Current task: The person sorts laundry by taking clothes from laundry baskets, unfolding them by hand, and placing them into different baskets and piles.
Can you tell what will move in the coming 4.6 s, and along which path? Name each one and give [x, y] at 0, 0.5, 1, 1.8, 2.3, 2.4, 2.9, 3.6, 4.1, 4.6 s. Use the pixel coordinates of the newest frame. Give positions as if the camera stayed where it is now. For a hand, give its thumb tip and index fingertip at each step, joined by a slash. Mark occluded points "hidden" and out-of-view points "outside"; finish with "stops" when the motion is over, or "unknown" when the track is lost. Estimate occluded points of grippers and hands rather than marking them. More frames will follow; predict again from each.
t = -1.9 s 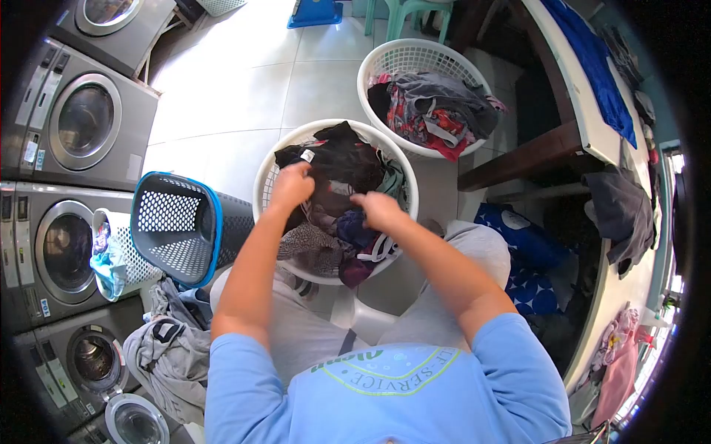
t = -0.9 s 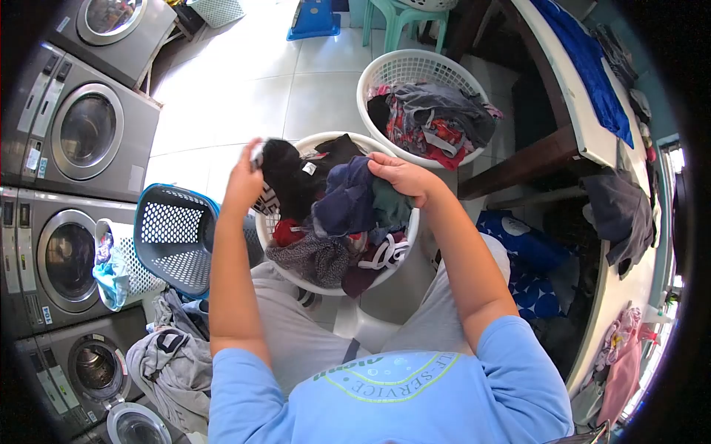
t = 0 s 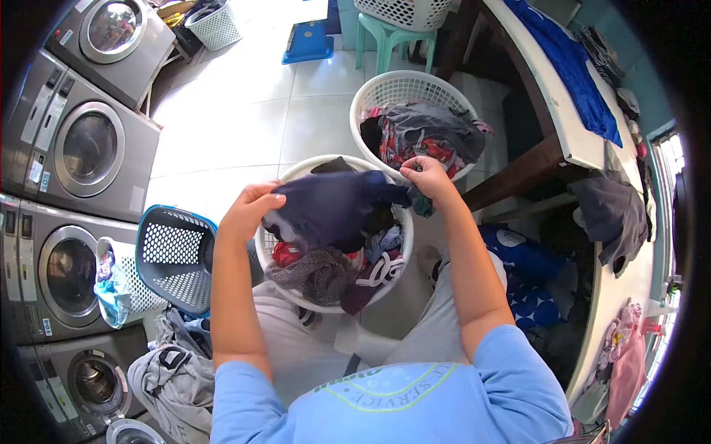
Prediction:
navy blue garment: [328, 206] [326, 217] [389, 138] [399, 121] stops
dark green garment: [420, 200] [398, 207] [411, 186] [529, 288] [654, 336] [653, 345] [626, 374] stops
small blue-grey garment: [384, 241] [384, 241] [384, 241] [384, 241] [384, 241] [384, 241] [384, 241] [384, 241] [399, 260] [329, 286]
left hand: [280, 192]/[287, 188] [293, 204]/[314, 193] [280, 170]/[289, 168] [315, 233]/[311, 222] [304, 253]/[296, 246] [304, 257]/[296, 250] [328, 268]/[322, 251] [317, 271]/[315, 265] [398, 279]/[388, 276] [318, 271]/[316, 264]
right hand: [400, 169]/[401, 169] [345, 242]/[339, 198] [460, 122]/[418, 129] [605, 307]/[609, 297] unknown

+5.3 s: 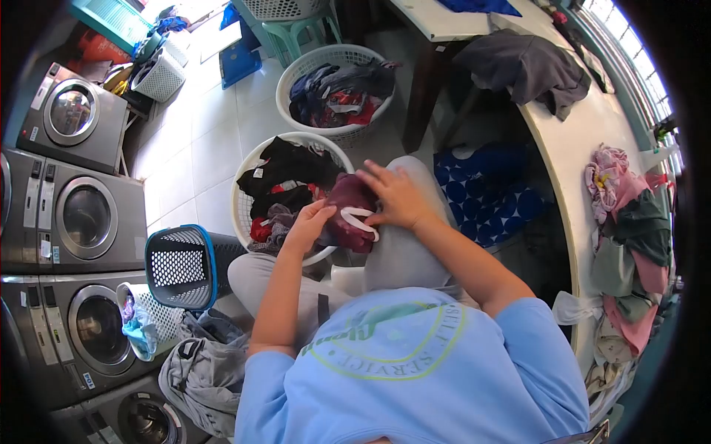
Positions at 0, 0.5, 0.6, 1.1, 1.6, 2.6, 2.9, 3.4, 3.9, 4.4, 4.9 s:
maroon garment with white trim: [351, 213] [358, 183] [358, 181] [362, 188] [335, 233] [326, 273] [349, 260] stops
small blue-grey garment: [317, 231] [297, 235] [294, 191] [334, 72] [334, 72] hidden hidden hidden hidden hidden hidden
left hand: [335, 210]/[342, 205] [304, 209]/[307, 193] [285, 157]/[282, 144] [350, 184]/[350, 176] [323, 236]/[325, 213] [239, 266]/[266, 248] [274, 265]/[311, 250] [281, 258]/[311, 245] [298, 249]/[311, 247] stops
right hand: [372, 204]/[371, 173] [375, 189]/[379, 184] [375, 187]/[380, 186] [376, 187]/[380, 178] [343, 222]/[337, 216] [375, 212]/[344, 236] [364, 213]/[348, 231] [355, 218]/[353, 232] [353, 222]/[349, 237] stops

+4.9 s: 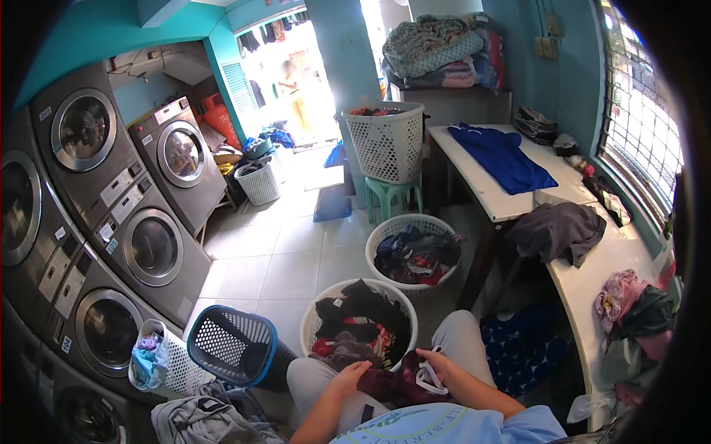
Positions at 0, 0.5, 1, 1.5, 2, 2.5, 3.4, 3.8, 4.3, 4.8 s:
maroon garment with white trim: [402, 380] [400, 380] [400, 380] [399, 378] [395, 347] [423, 373] [415, 382] [408, 369] [406, 380] [403, 373]
left hand: [368, 363]/[373, 364] [367, 363]/[373, 364] [366, 362]/[372, 364] [364, 366]/[366, 359] [327, 350]/[329, 344] [206, 441]/[189, 412] outside [372, 372]/[360, 350] [375, 368]/[369, 365] [375, 367]/[369, 372]
right hand: [415, 351]/[409, 360] [416, 350]/[409, 361] [416, 350]/[408, 361] [424, 346]/[414, 357] [449, 338]/[443, 340] [404, 393]/[404, 391] [401, 390]/[407, 386] [402, 365]/[401, 366] [389, 378]/[385, 378] [388, 353]/[385, 353]

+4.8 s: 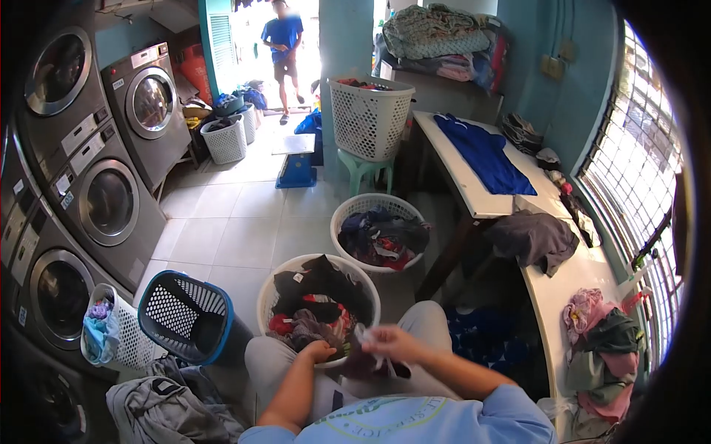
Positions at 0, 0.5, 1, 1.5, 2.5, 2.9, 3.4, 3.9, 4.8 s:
black garment with white tag: [311, 282] [311, 282] [311, 282] [311, 282] [311, 282] [311, 282] [326, 309] [336, 311] [387, 315]
maroon garment with white trim: [367, 360] [388, 224] [387, 242] stops
mauve-grey garment: [311, 329] [311, 329] [310, 326] [309, 331] [351, 347] [364, 331] [443, 305] [572, 298] [613, 335]
left hand: [336, 351]/[329, 355] [334, 349]/[327, 352] [331, 338]/[327, 335] [328, 334]/[328, 324] [349, 346]/[348, 342] [328, 327]/[327, 334] [308, 324]/[310, 327] [333, 336]/[331, 338] [369, 303]/[381, 291]
right hand: [365, 343]/[361, 343] [435, 216]/[435, 215] [410, 317]/[419, 299] [412, 311]/[420, 299] [359, 367]/[354, 340] [381, 312]/[377, 308] [450, 273]/[443, 278] [628, 295]/[626, 285] [446, 328]/[484, 284]

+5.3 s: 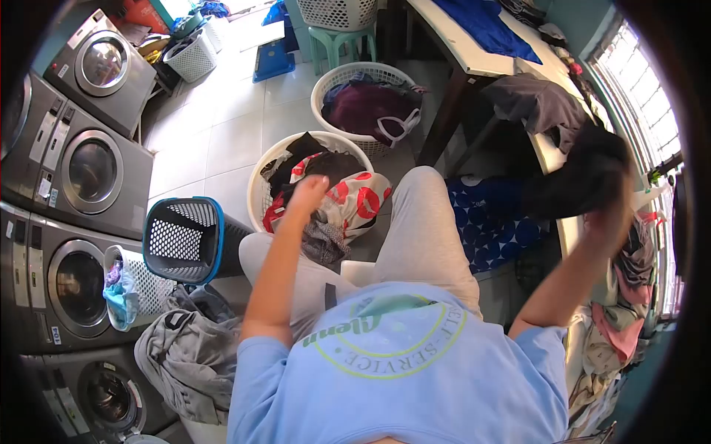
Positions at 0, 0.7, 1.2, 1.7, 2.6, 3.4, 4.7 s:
black garment with white tag: [583, 172] [637, 255] [635, 249] stops
grey shorts with red lip print: [353, 202] [292, 123] [273, 197] [315, 185] [340, 196] [366, 192] [358, 49]
left hand: [329, 181]/[326, 184] [197, 103]/[212, 87] [220, 123]/[242, 118] [171, 141]/[237, 121] [248, 181]/[323, 164] [297, 252]/[287, 253] [347, 64]/[338, 57]
right hand: [615, 169]/[607, 140] [630, 211]/[638, 222] [378, 238]/[388, 182] [386, 161]/[374, 160] [379, 200]/[394, 158] [425, 130]/[421, 120] [418, 177]/[430, 162]

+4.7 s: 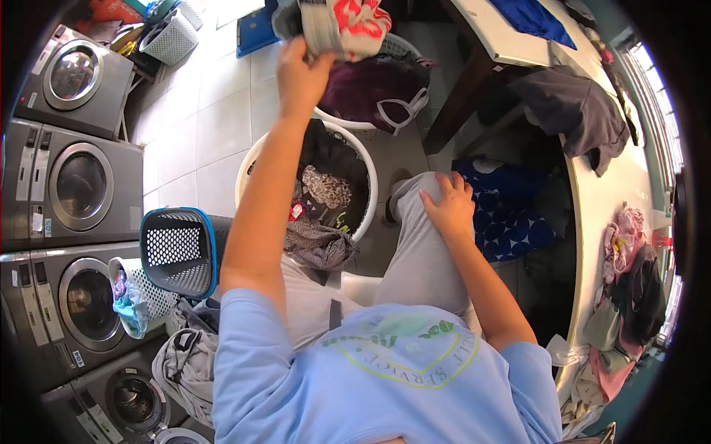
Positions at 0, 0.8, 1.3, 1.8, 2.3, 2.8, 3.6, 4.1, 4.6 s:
grey shorts with red lip print: [347, 24] [352, 78] stops
leopard print garment: [327, 188] [317, 176] [345, 229] [327, 244] [374, 227] [389, 198] [390, 223] [467, 295] hidden
plain black garment: [320, 144] [320, 144] [320, 144] [320, 144] [320, 144] [320, 144] [257, 337] [407, 362] [643, 328]
left hand: [328, 56]/[315, 48] [307, 186]/[304, 171] [314, 212]/[340, 204] [307, 239]/[301, 232] [352, 202]/[361, 204] [353, 197]/[345, 187] [212, 328]/[183, 312] [391, 379]/[392, 376] [361, 311]/[365, 266]
right hand: [425, 195]/[441, 175] [419, 194]/[435, 176] [419, 197]/[436, 178] [418, 198]/[437, 178] [403, 223]/[398, 214] [401, 196]/[403, 193] [410, 232]/[391, 197] [410, 345]/[390, 315] unknown

